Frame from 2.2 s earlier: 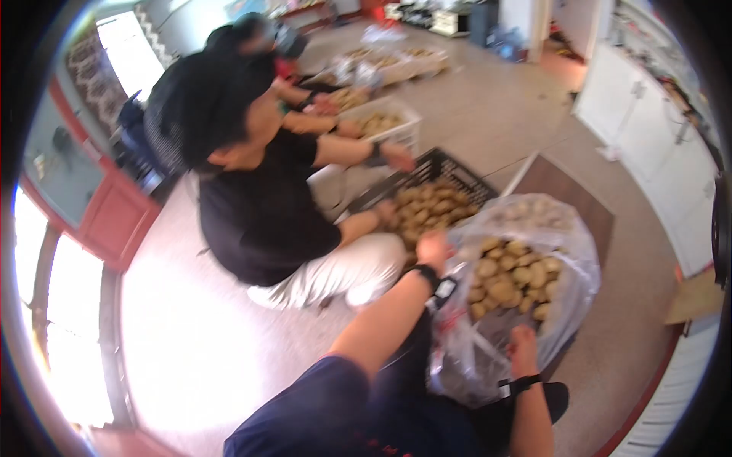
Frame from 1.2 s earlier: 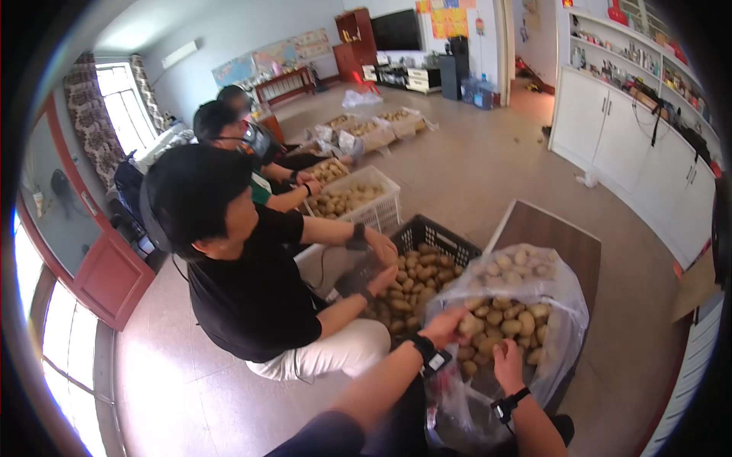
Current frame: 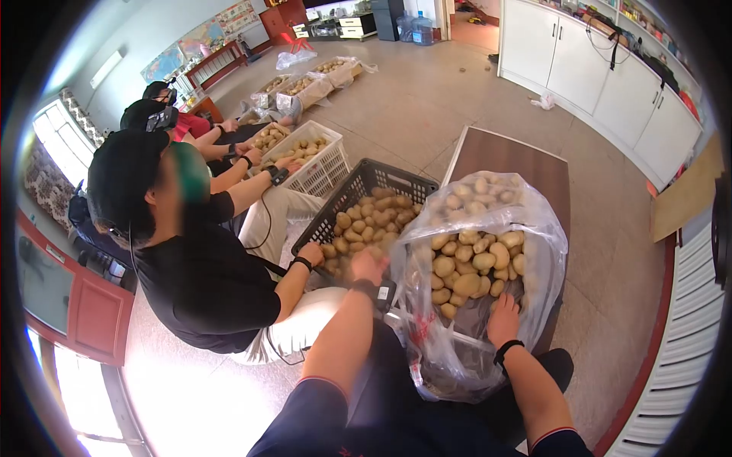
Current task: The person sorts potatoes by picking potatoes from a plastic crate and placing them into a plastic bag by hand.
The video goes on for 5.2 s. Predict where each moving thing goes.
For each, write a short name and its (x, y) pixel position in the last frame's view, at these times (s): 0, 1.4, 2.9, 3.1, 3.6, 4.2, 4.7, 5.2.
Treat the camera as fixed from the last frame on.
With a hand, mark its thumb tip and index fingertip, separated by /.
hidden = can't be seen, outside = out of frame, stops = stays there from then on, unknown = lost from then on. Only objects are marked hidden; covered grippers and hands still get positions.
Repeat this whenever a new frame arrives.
plump yellow potato: hidden (438, 267) (380, 253) hidden hidden hidden hidden hidden
small oval potato: hidden hidden (507, 296) (507, 296) (508, 301) (487, 292) (461, 286) (399, 256)
left hand: (383, 255)/(374, 251) (430, 247)/(437, 256) (373, 245)/(378, 245) (386, 254)/(382, 251) (379, 248)/(378, 251) (434, 255)/(437, 257) (444, 258)/(451, 267) (395, 244)/(402, 250)
right hand: (498, 313)/(504, 295) (485, 291)/(494, 284) (501, 309)/(518, 288) (502, 315)/(520, 292) (508, 314)/(519, 296) (481, 296)/(490, 284) (457, 291)/(461, 275) (469, 324)/(474, 311)

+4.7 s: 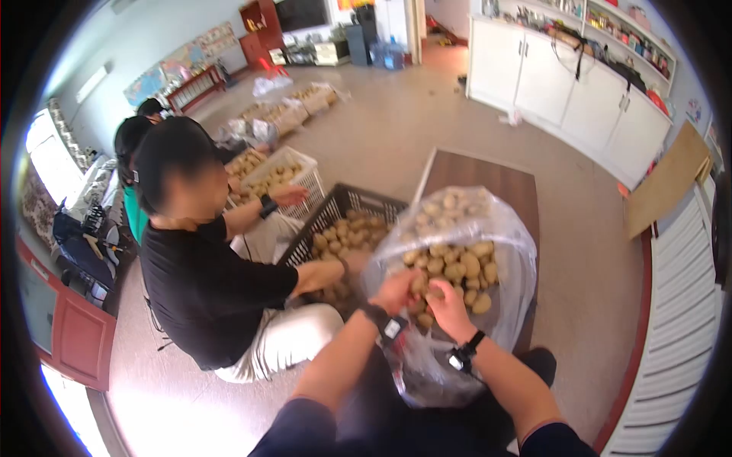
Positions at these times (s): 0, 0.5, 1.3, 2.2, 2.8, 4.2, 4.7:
small oval potato: (433, 292) (374, 270) hidden hidden hidden hidden hidden
large yellow potato: hidden hidden hidden (428, 289) (399, 281) (353, 263) hidden
left hand: (415, 268)/(423, 276) (370, 259)/(376, 265) (360, 263)/(365, 263) (396, 268)/(399, 272) (397, 260)/(401, 276) (352, 261)/(354, 266) (385, 264)/(387, 268)
right hand: (430, 297)/(433, 283) (445, 330)/(449, 317) (443, 305)/(433, 284) (430, 294)/(428, 289) (427, 284)/(424, 291) (435, 329)/(423, 316) (438, 332)/(428, 321)

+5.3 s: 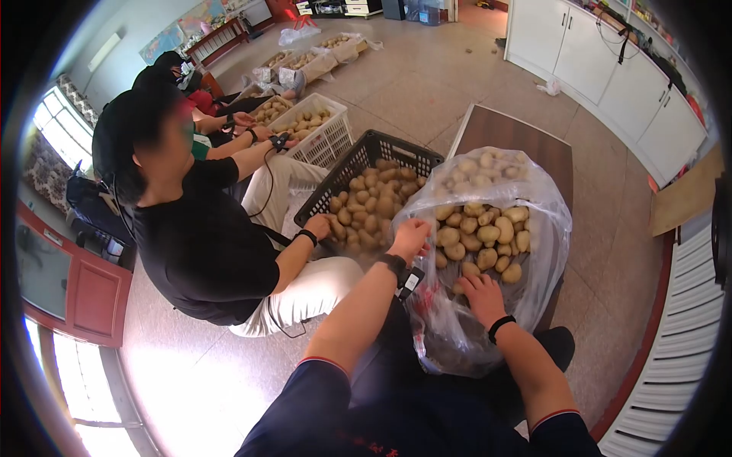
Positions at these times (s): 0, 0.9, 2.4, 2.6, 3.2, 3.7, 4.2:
small tan potato: (461, 286) (444, 250) hidden hidden hidden hidden hidden
oval tan potato: (470, 271) hidden (467, 273) (453, 261) (435, 241) (394, 225) hidden
left hand: (428, 225)/(428, 228) (449, 240)/(449, 246) (424, 221)/(427, 224) (441, 231)/(443, 237) (438, 249)/(440, 240) (396, 220)/(397, 216) (389, 228)/(380, 232)
right hand: (472, 293)/(464, 280) (461, 272)/(463, 265) (472, 264)/(466, 274) (457, 254)/(452, 266) (458, 273)/(460, 259) (471, 290)/(466, 275) (475, 297)/(470, 284)

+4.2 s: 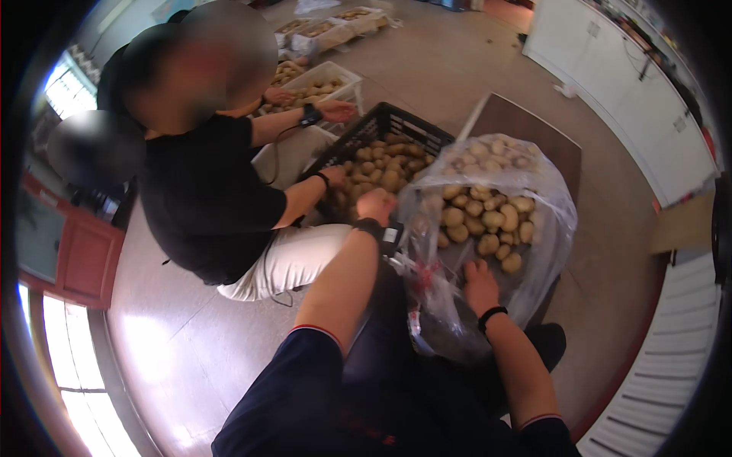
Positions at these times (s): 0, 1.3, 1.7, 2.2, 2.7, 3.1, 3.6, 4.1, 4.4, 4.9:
round yellow potato: hidden (451, 233) (431, 205) (395, 194) hidden hidden hidden hidden hidden hidden
large oval potato: hidden (495, 242) (492, 243) (478, 255) (471, 268) (472, 271) (483, 269) (463, 236) (455, 233) (417, 194)
left hand: (394, 201)/(384, 203) (460, 220)/(461, 226) (429, 193)/(432, 199) (389, 186)/(392, 186) (385, 189)/(387, 189) (390, 190)/(391, 190) (432, 197)/(432, 201) (465, 220)/(464, 226) (458, 223)/(459, 224) (408, 184)/(414, 187)
right hand: (474, 281)/(471, 267) (460, 229)/(456, 243) (481, 251)/(490, 235) (474, 267)/(479, 246) (468, 281)/(473, 258) (469, 288)/(471, 268) (487, 268)/(482, 257) (474, 237)/(464, 239) (467, 242)/(468, 246) (492, 262)/(503, 244)

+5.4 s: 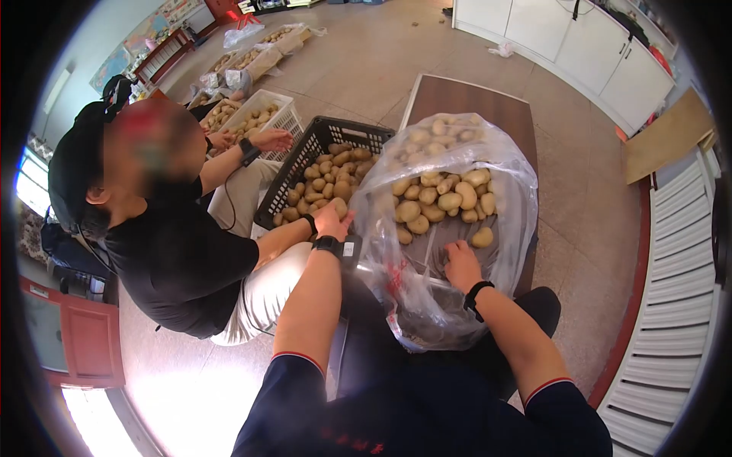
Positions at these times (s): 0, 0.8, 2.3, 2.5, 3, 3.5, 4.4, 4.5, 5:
small yellow potato: (457, 235) (439, 243) hidden hidden hidden hidden hidden hidden hidden
oblong yellow potato: (483, 238) (483, 238) (474, 240) (468, 248) (457, 253) (411, 234) (338, 205) hidden hidden
left hand: (341, 204)/(338, 202) (374, 198)/(376, 199) (357, 207)/(355, 201) (351, 207)/(346, 199) (350, 199)/(352, 198) (403, 207)/(408, 218) (348, 208)/(342, 203) (339, 202)/(339, 201) (335, 203)/(337, 203)
right hand: (454, 265)/(451, 251) (435, 243)/(430, 235) (470, 255)/(469, 244) (466, 258)/(464, 249) (454, 264)/(458, 250) (417, 224)/(412, 231) (411, 299)/(432, 277) (409, 300)/(431, 279) (424, 289)/(433, 291)

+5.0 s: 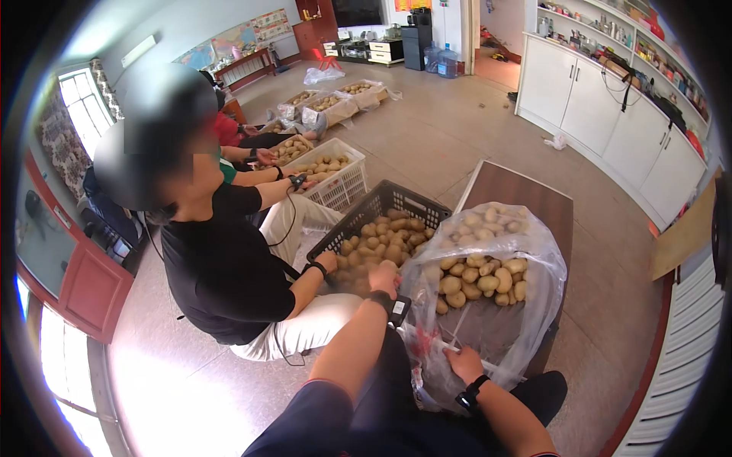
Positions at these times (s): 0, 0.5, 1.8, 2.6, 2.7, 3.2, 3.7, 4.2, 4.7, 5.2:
left hand: (390, 262)/(392, 263) (391, 264)/(391, 262) (396, 264)/(395, 263) (398, 258)/(401, 259) (398, 259)/(402, 260) (400, 265)/(400, 269) (409, 273)/(400, 275) (408, 260)/(412, 260) (404, 258)/(408, 258) (380, 295)/(385, 301)
right hand: (449, 354)/(456, 358) (458, 350)/(458, 352) (447, 354)/(447, 360) (444, 359)/(444, 365) (444, 360)/(443, 365) (445, 363)/(446, 368) (448, 363)/(448, 367) stops

